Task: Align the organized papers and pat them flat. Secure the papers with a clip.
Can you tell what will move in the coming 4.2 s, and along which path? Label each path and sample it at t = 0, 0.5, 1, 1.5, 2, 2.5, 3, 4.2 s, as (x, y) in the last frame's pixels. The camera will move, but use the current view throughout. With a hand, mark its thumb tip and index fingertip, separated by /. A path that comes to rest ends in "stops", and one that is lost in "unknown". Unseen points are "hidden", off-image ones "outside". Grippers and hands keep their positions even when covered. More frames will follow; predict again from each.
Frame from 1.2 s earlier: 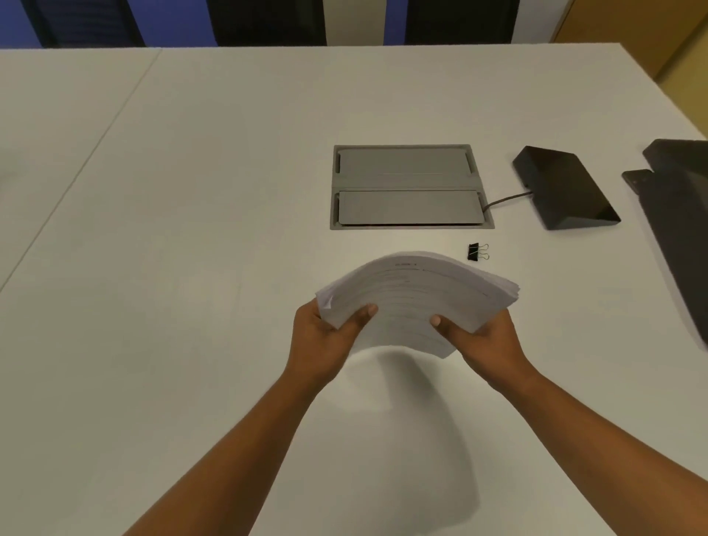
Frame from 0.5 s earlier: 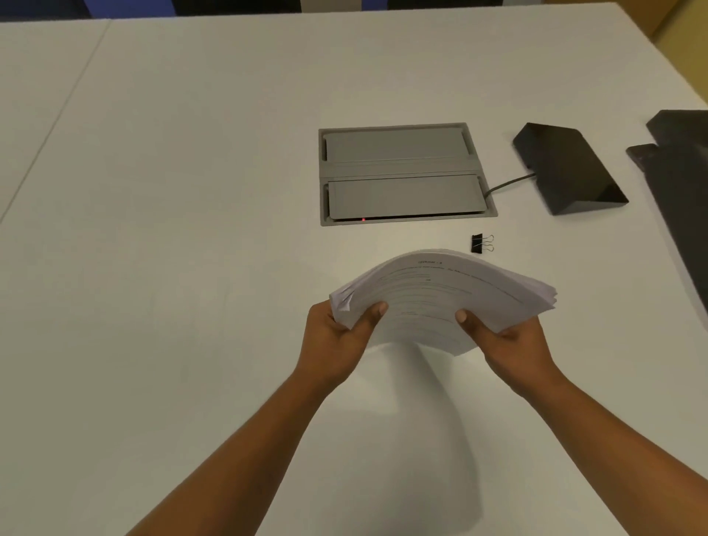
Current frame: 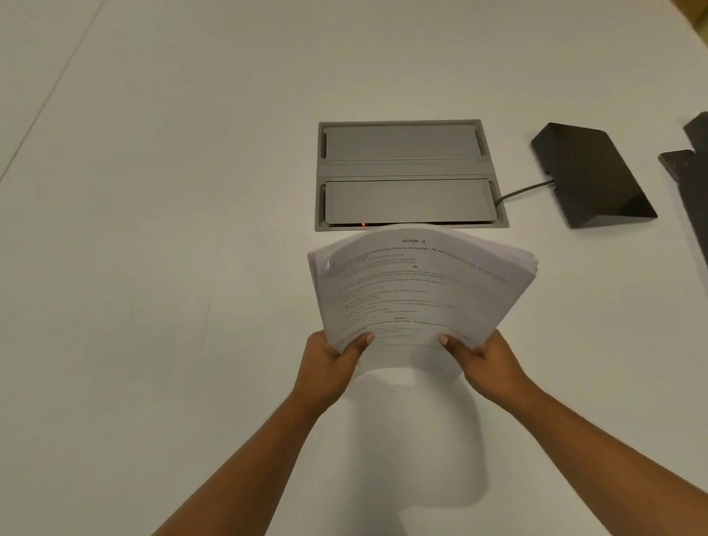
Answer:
stack of printed white papers: (414, 294) (397, 333) (388, 341) (392, 344) (391, 340) (389, 341) (388, 342) (386, 323)
black binder clip: (485, 259) (485, 259) (483, 256) (443, 252) (373, 250) (353, 254) (351, 265) (348, 244)
left hand: (372, 332)/(369, 313) (337, 261)/(342, 253) (335, 269)/(340, 264) (336, 275)/(340, 271) (332, 273)/(335, 268) (332, 275)/(335, 272) (335, 278)/(337, 273) (337, 304)/(339, 293)
right hand: (439, 333)/(439, 313) (433, 361)/(419, 341) (492, 241)/(502, 251) (452, 246)/(455, 248) (381, 256)/(376, 234) (361, 246)/(355, 235) (354, 251)/(347, 247) (437, 280)/(428, 272)

